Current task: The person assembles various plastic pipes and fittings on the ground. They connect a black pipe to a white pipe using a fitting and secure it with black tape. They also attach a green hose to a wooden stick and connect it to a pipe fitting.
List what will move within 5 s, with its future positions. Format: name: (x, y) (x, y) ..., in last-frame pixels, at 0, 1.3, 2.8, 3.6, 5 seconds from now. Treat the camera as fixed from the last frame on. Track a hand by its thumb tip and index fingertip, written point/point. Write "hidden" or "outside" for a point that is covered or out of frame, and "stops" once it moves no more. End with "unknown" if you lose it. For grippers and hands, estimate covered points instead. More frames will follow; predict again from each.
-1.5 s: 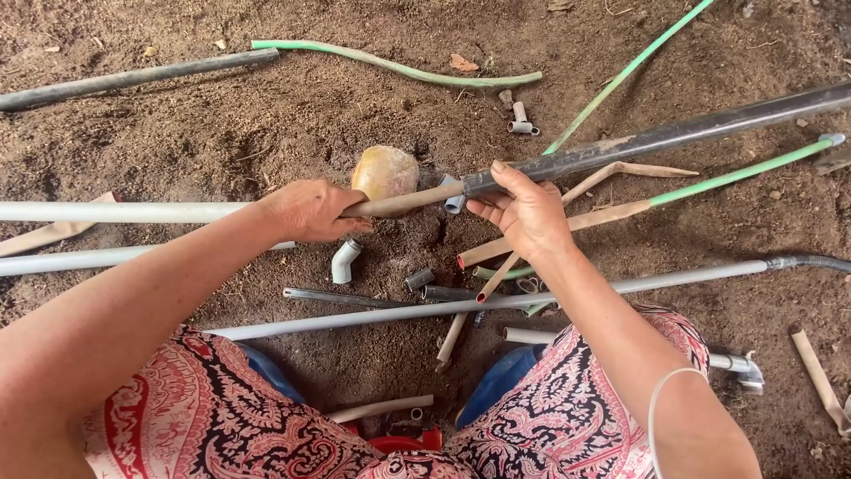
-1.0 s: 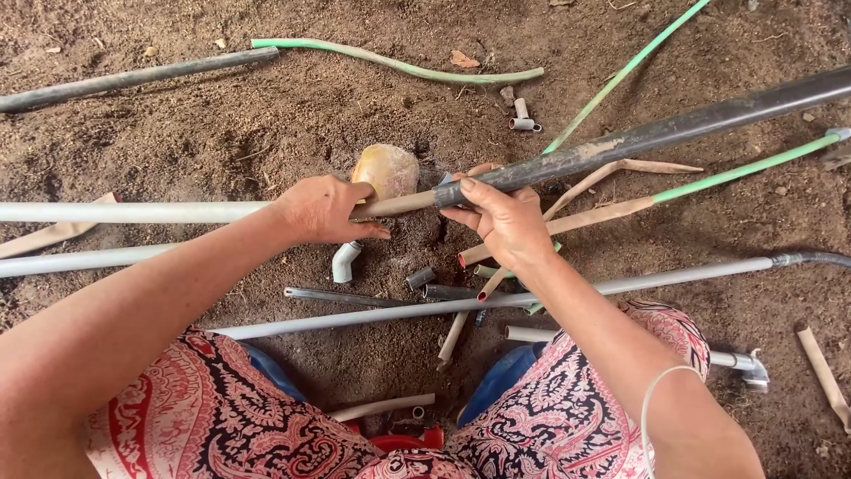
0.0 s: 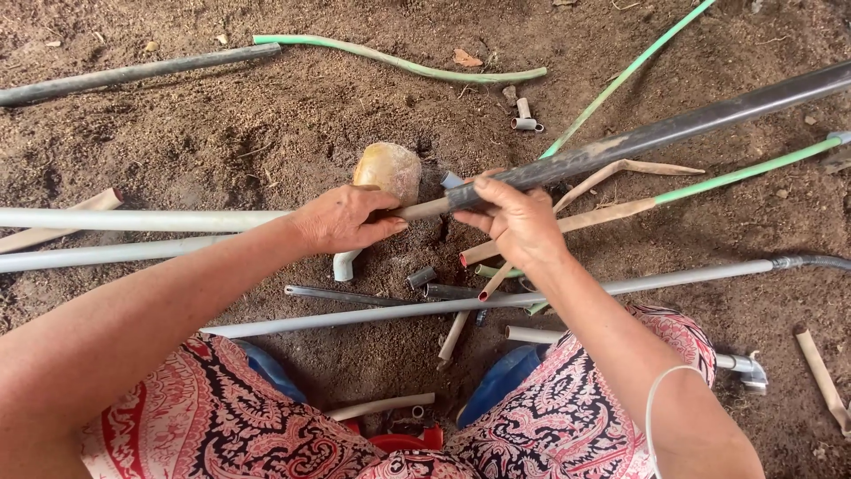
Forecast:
black plastic pipe: (658, 134) (677, 130) (672, 127) (666, 154) (579, 188)
long white pipe with tan end: (186, 221) (186, 220) (186, 207) (140, 173) (193, 209)
left hand: (401, 225)/(402, 213) (398, 226)/(378, 222) (370, 208)/(376, 186) (310, 186)/(323, 174) (390, 237)/(379, 207)
right hand: (478, 182)/(485, 176) (508, 164)/(519, 162) (499, 162)/(524, 156) (493, 158)/(499, 163) (388, 220)/(394, 225)

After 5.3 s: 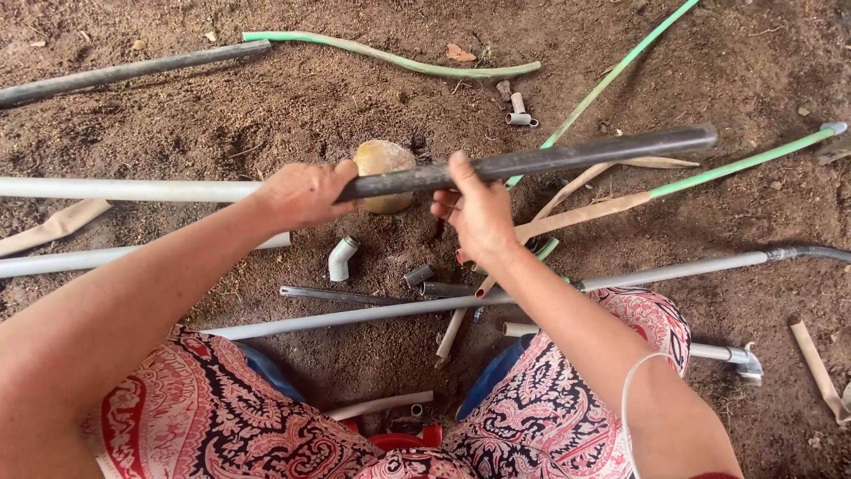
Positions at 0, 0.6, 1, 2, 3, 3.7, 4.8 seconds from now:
black plastic pipe: (532, 161) (575, 167) (577, 170) (623, 87) (627, 92) (621, 93) (596, 108)
long white pipe with tan end: (153, 190) (178, 195) (176, 194) (164, 159) (142, 168) (181, 175) (213, 178)
left hand: (351, 199)/(340, 183) (376, 207)/(365, 190) (378, 208)/(370, 180) (405, 157)/(403, 108) (384, 174)/(368, 132) (406, 179)/(395, 129) (395, 177)/(393, 143)
right hand: (452, 149)/(449, 169) (416, 180)/(415, 196) (416, 190)/(416, 197) (389, 139)/(393, 143) (389, 152)/(397, 136) (395, 154)/(401, 151) (456, 87)/(475, 133)

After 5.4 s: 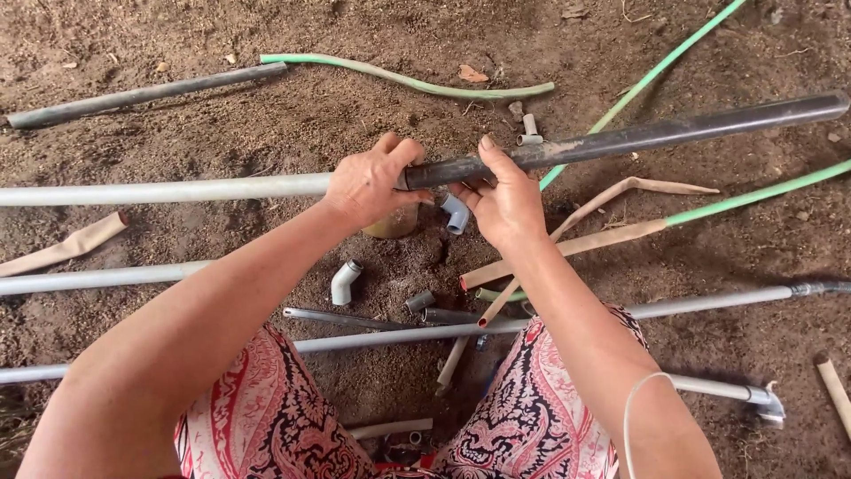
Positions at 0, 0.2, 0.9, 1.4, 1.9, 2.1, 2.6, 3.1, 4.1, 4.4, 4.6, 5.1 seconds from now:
black plastic pipe: (625, 140) (605, 141) (594, 141) (581, 144) (572, 142) (573, 144) (560, 150) (549, 149) (569, 156) (558, 158) (550, 167) (505, 190)
long white pipe with tan end: (193, 190) (178, 192) (189, 192) (215, 193) (223, 193) (226, 192) (241, 192) (242, 188) (265, 189) (257, 190) (247, 192) (225, 203)
roll of black tape: hidden hidden (520, 295) (520, 295) (520, 295) (520, 295) (520, 295) (520, 295) (526, 302) (527, 304) (527, 304) (575, 253)
left hand: (417, 193)/(414, 161) (411, 192)/(410, 161) (411, 196)/(406, 161) (416, 192)/(405, 158) (413, 195)/(402, 159) (415, 199)/(403, 159) (410, 196)/(404, 160) (413, 190)/(398, 167) (416, 194)/(401, 169) (410, 195)/(400, 168) (415, 196)/(402, 178) (390, 218)/(386, 190)
right hand: (485, 138)/(491, 148) (478, 138)/(485, 150) (465, 143)/(477, 159) (468, 147)/(462, 161) (465, 149)/(458, 163) (465, 150)/(458, 165) (462, 160)/(455, 178) (463, 186)/(462, 190) (531, 300)/(547, 305) (521, 309)/(532, 316) (519, 313)/(534, 317) (566, 257)/(572, 253)

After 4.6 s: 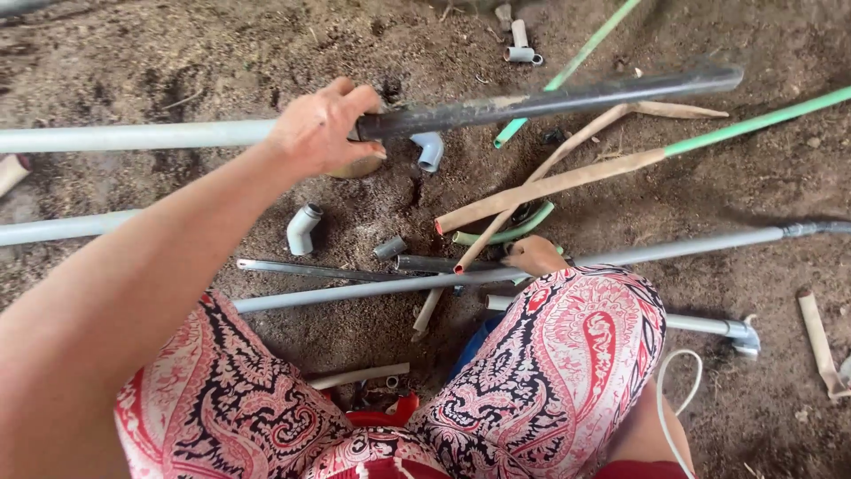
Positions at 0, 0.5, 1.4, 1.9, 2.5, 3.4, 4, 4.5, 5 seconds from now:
black plastic pipe: (548, 102) (493, 128) (487, 180) (497, 204) (494, 202) (488, 148) (490, 134) (489, 131) (497, 125)
long white pipe with tan end: (160, 136) (146, 146) (150, 143) (136, 133) (95, 141) (126, 165) (150, 185) (156, 180) (157, 180)
roll of black tape: (513, 253) (568, 207) (456, 254) (463, 226) (465, 221) (463, 184) (470, 176) (462, 174) (465, 169)
left hand: (380, 139)/(364, 114) (356, 162)/(350, 126) (362, 172)/(353, 140) (349, 172)/(342, 153) (319, 166)/(328, 164) (325, 185)/(319, 154) (317, 178)/(333, 144) (330, 180)/(341, 145) (328, 179)/(338, 146)
right hand: (504, 263)/(519, 267) (557, 213)/(565, 207) (461, 276)/(479, 280) (459, 196)/(465, 208) (472, 184)/(470, 205) (460, 141)/(470, 158) (469, 133)/(475, 146) (455, 134)/(459, 141) (463, 127)/(465, 121)

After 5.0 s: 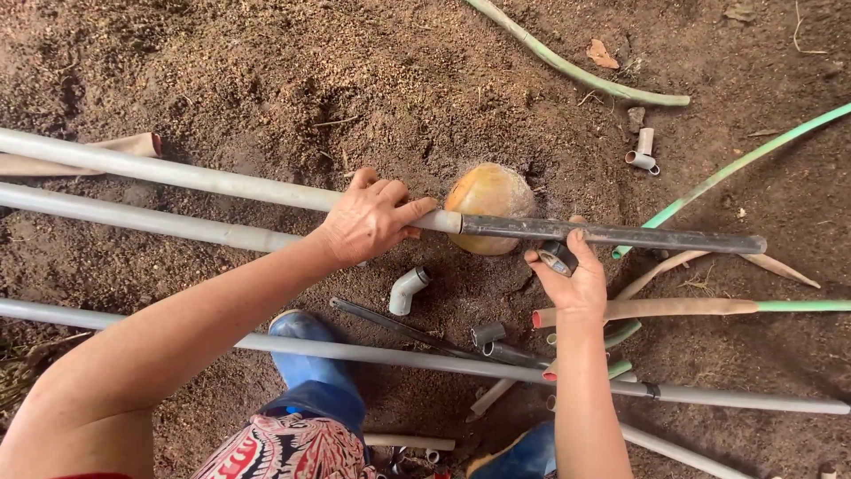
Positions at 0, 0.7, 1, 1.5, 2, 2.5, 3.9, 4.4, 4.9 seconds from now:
black plastic pipe: (612, 234) (616, 237) (608, 233) (607, 228) (617, 229) (614, 236) (621, 247) (600, 245) (580, 241)
long white pipe with tan end: (226, 184) (230, 182) (231, 181) (228, 181) (224, 171) (269, 164) (277, 168) (279, 169) (293, 175)
roll of black tape: (557, 258) (556, 259) (552, 257) (553, 253) (563, 254) (565, 258) (566, 262) (553, 261) (537, 260)
left hand: (418, 230)/(435, 197) (435, 226)/(445, 197) (433, 229)/(442, 199) (434, 222)/(445, 193) (441, 210)/(457, 192) (436, 210)/(460, 188) (454, 222)/(467, 191) (450, 223)/(465, 191) (446, 231)/(454, 200)
right hand: (577, 224)/(573, 213) (582, 225)/(578, 212) (574, 226)/(569, 216) (578, 216)/(572, 210) (585, 217)/(581, 229) (585, 218)/(582, 231) (588, 231)/(586, 234) (571, 222)/(567, 236) (554, 223)/(549, 235)

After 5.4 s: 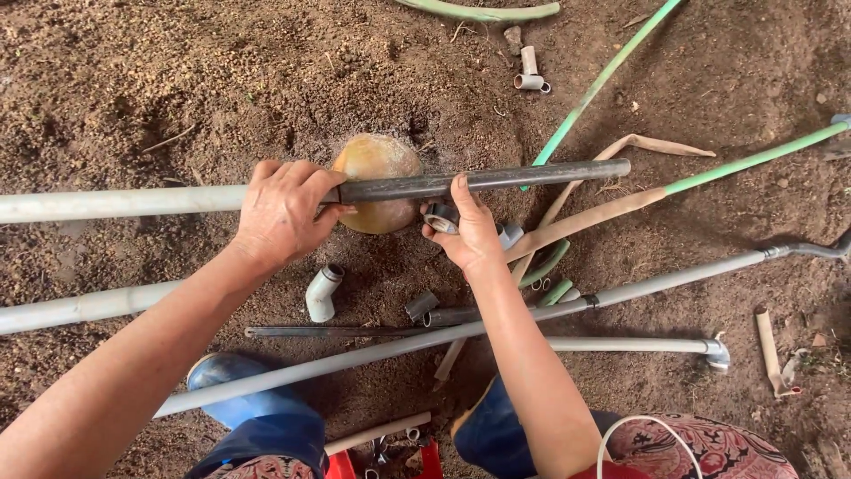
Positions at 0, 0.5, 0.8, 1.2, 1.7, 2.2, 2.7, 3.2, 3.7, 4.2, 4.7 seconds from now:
black plastic pipe: (485, 181) (495, 183) (497, 182) (530, 180) (645, 194) (693, 196) (802, 181) (760, 183) (765, 189) (773, 189) (748, 171)
long white pipe with tan end: (140, 202) (130, 199) (107, 201) (93, 206) (92, 208) (77, 199) (31, 226) (11, 253) (29, 248) (41, 245) (105, 219)
roll of black tape: (443, 220) (379, 322) stops
left hand: (340, 210)/(340, 179) (353, 208)/(348, 175) (354, 209)/(350, 180) (350, 210)/(348, 184) (354, 208)/(352, 189) (367, 196)/(360, 177) (374, 183)/(380, 160) (366, 195)/(370, 164) (370, 193)/(372, 160) (366, 191)/(371, 156) (360, 174)/(363, 151)
right hand: (458, 172)/(446, 189) (423, 238)/(442, 233) (475, 197)/(466, 161) (512, 190)/(499, 168) (625, 197)/(613, 188) (672, 204)/(665, 183) (841, 176)/(843, 176) (815, 190)/(810, 180) (814, 193)/(804, 190) (822, 192)/(813, 187) (817, 180)/(796, 170)

